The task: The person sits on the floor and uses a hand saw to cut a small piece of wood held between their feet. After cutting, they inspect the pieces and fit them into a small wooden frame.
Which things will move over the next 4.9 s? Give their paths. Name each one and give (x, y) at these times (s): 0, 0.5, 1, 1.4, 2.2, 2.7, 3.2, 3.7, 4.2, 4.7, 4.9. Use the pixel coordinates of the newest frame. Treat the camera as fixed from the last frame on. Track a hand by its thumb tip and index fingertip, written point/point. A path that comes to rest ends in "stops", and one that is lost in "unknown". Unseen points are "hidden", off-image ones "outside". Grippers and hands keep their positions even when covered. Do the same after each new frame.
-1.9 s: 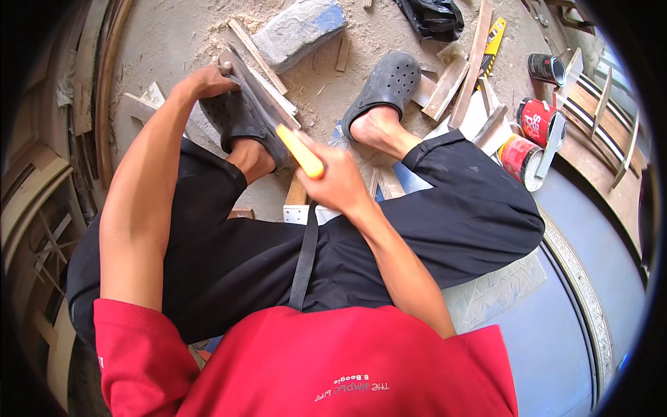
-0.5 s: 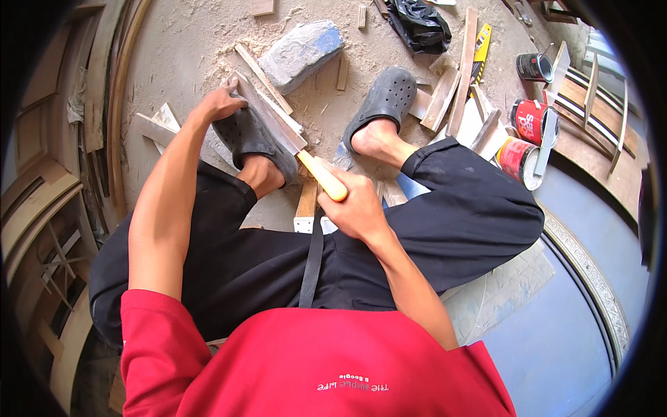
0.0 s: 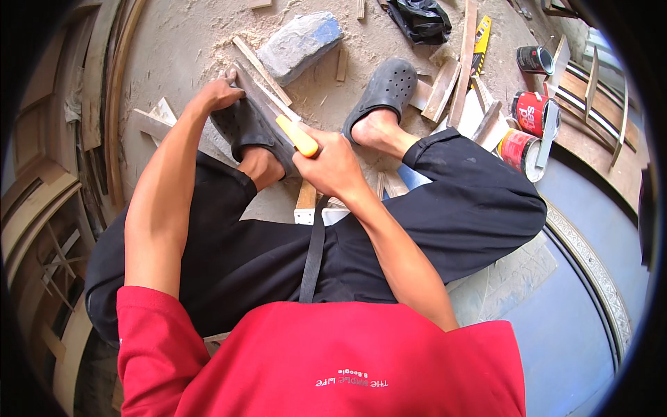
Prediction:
hand saw with orange and yellow handle: (273, 115) (319, 153) (339, 130) (343, 136) (345, 132) (275, 119) (270, 112) (275, 114) (273, 135) (305, 142) (339, 126)
left hand: (241, 96)/(230, 74) (238, 96)/(226, 73) (261, 96)/(256, 86) (254, 80)/(254, 76) (253, 52)/(252, 63) (240, 88)/(231, 78) (239, 81)/(229, 78) (238, 81)/(230, 78) (235, 83)/(223, 79) (246, 83)/(238, 78) (264, 80)/(261, 72)
right hand: (303, 155)/(300, 126) (345, 193)/(342, 162) (373, 188)/(371, 153) (378, 192)/(374, 159) (374, 185)/(371, 155) (303, 155)/(302, 127) (303, 148)/(302, 130) (310, 150)/(307, 126) (314, 179)/(305, 146) (347, 190)/(342, 158) (377, 184)/(373, 152)

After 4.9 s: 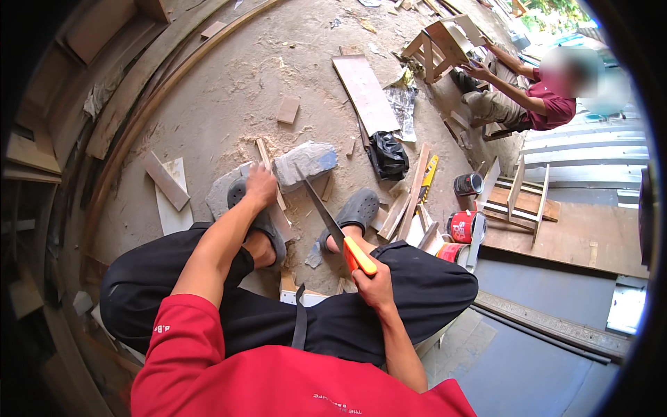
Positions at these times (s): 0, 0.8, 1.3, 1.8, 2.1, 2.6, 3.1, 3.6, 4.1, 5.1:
hand saw with orange and yellow handle: (335, 229) (334, 226) (338, 229) (334, 233) (335, 228) (348, 228) (339, 228) (322, 229) (297, 224) (317, 225)
left hand: (272, 183)/(271, 175) (277, 178)/(275, 179) (275, 178)/(272, 174) (274, 185)/(271, 181) (303, 191)/(299, 187) (275, 185)/(272, 184) (270, 184)/(265, 175) (250, 172)/(245, 167) stops
right hand: (355, 271)/(354, 250) (351, 267)/(350, 247) (354, 268)/(350, 261) (348, 274)/(347, 255) (349, 270)/(345, 266) (355, 268)/(353, 260) (349, 269)/(347, 253) (336, 266)/(338, 247) (317, 253)/(316, 241) (347, 252)/(342, 246)

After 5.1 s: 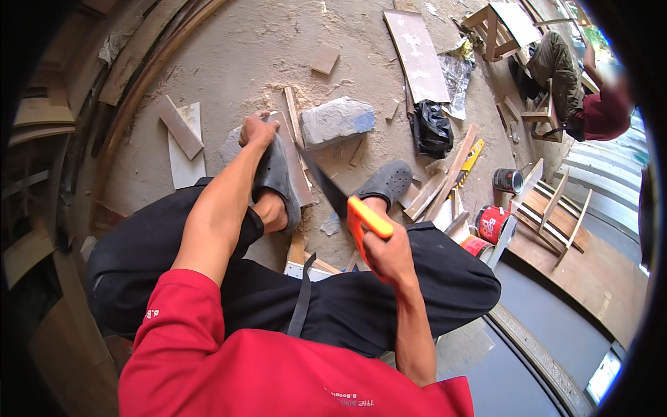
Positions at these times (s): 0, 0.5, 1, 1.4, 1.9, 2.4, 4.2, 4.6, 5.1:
hand saw with orange and yellow handle: (339, 199) (321, 177) (324, 201) (317, 186) (314, 174) (311, 181) (319, 198) (322, 192) (313, 173)
left hand: (277, 125)/(267, 114) (277, 114)/(267, 114) (275, 113)/(267, 117) (269, 121)/(261, 115) (282, 135)/(274, 124) (285, 139)/(276, 124) (285, 154)/(273, 123) stops
right hand: (367, 237)/(363, 228) (338, 216)/(340, 195) (342, 243)/(344, 220) (329, 226)/(334, 198) (320, 213)/(329, 190) (323, 224)/(326, 197) (339, 232)/(338, 238) (337, 227)/(336, 228) (331, 215)/(331, 203)

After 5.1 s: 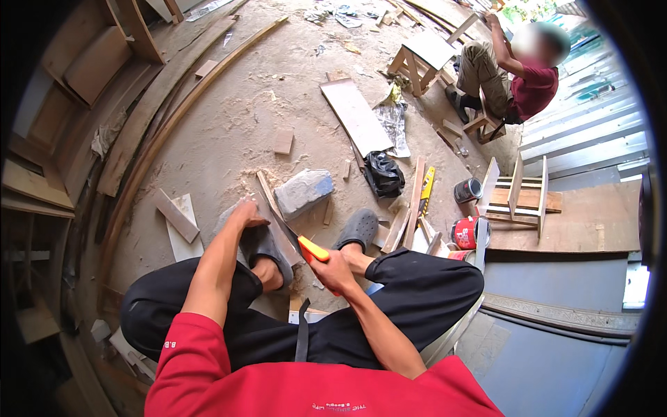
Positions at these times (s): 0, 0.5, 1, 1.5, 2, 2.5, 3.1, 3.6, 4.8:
hand saw with orange and yellow handle: (292, 235) (298, 250) (289, 233) (299, 249) (288, 231) (295, 244) (288, 230) (300, 253) (296, 240)
left hand: (269, 227)/(254, 205) (266, 223)/(253, 209) (266, 222)/(254, 208) (264, 223)/(254, 211) (266, 221)/(256, 207) (261, 220)/(252, 207) (250, 215)/(247, 207) (254, 215)/(251, 207) (261, 210)/(255, 204)
right hand: (314, 264)/(312, 256) (318, 272)/(316, 267) (311, 262)/(307, 248) (317, 273)/(314, 258) (309, 262)/(304, 244) (313, 271)/(310, 250) (305, 265)/(303, 247) (316, 279)/(313, 258) (318, 271)/(313, 255)

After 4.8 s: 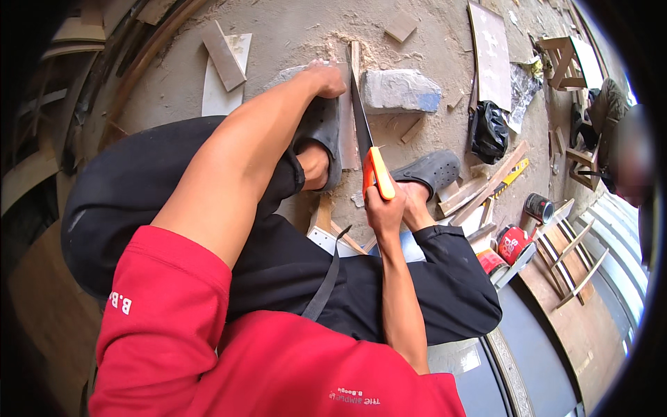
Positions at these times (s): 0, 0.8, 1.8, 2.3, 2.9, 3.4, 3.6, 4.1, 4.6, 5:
hand saw with orange and yellow handle: (366, 142) (364, 156) (366, 159) (359, 155) (374, 161) (423, 173) (418, 174) (422, 175) (395, 170) (373, 174)
left hand: (337, 83)/(332, 73) (333, 84)/(328, 75) (336, 82)/(331, 74) (332, 81)/(327, 75) (325, 77)/(322, 67) (359, 151)/(353, 132) (357, 126)/(362, 115) (348, 97)/(344, 95) (331, 77)/(325, 64) (335, 76)/(325, 67)
right hand: (372, 192)/(377, 169) (370, 202)/(377, 175) (372, 207)/(378, 181) (365, 202)/(373, 174) (375, 207)/(386, 182) (418, 226)/(426, 204) (413, 228)/(419, 207) (417, 225)/(425, 204) (397, 222)/(407, 195) (382, 224)/(387, 197)

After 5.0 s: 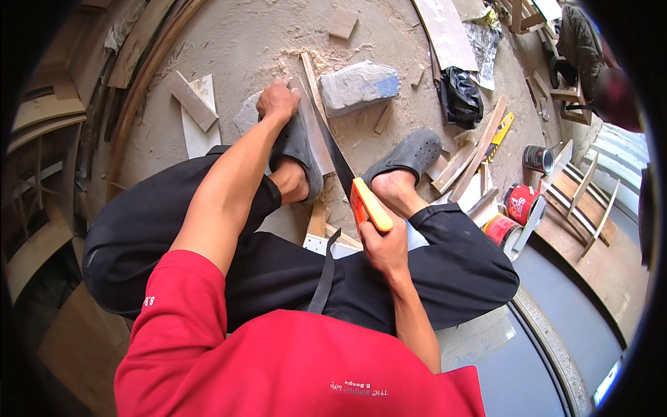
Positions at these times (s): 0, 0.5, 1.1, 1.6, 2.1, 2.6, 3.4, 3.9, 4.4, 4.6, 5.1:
hand saw with orange and yellow handle: (345, 174) (361, 170) (366, 163) (376, 161) (374, 159) (368, 160) (343, 167) (356, 154) (365, 175) (349, 157) (360, 166)
left hand: (295, 92)/(285, 86) (299, 90)/(291, 84) (315, 106)/(314, 105) (315, 106)/(315, 103) (315, 110)/(315, 106) (298, 81)/(289, 73) (300, 99)/(284, 81) stops
right hand: (364, 219)/(365, 192) (382, 217)/(378, 208) (381, 215)/(385, 194) (386, 215)/(389, 196) (386, 213)/(388, 196) (381, 211)/(384, 191) (360, 212)/(360, 191) (384, 196)/(388, 205) (397, 213)/(391, 209) (379, 193)/(381, 199) (382, 199)/(383, 210)

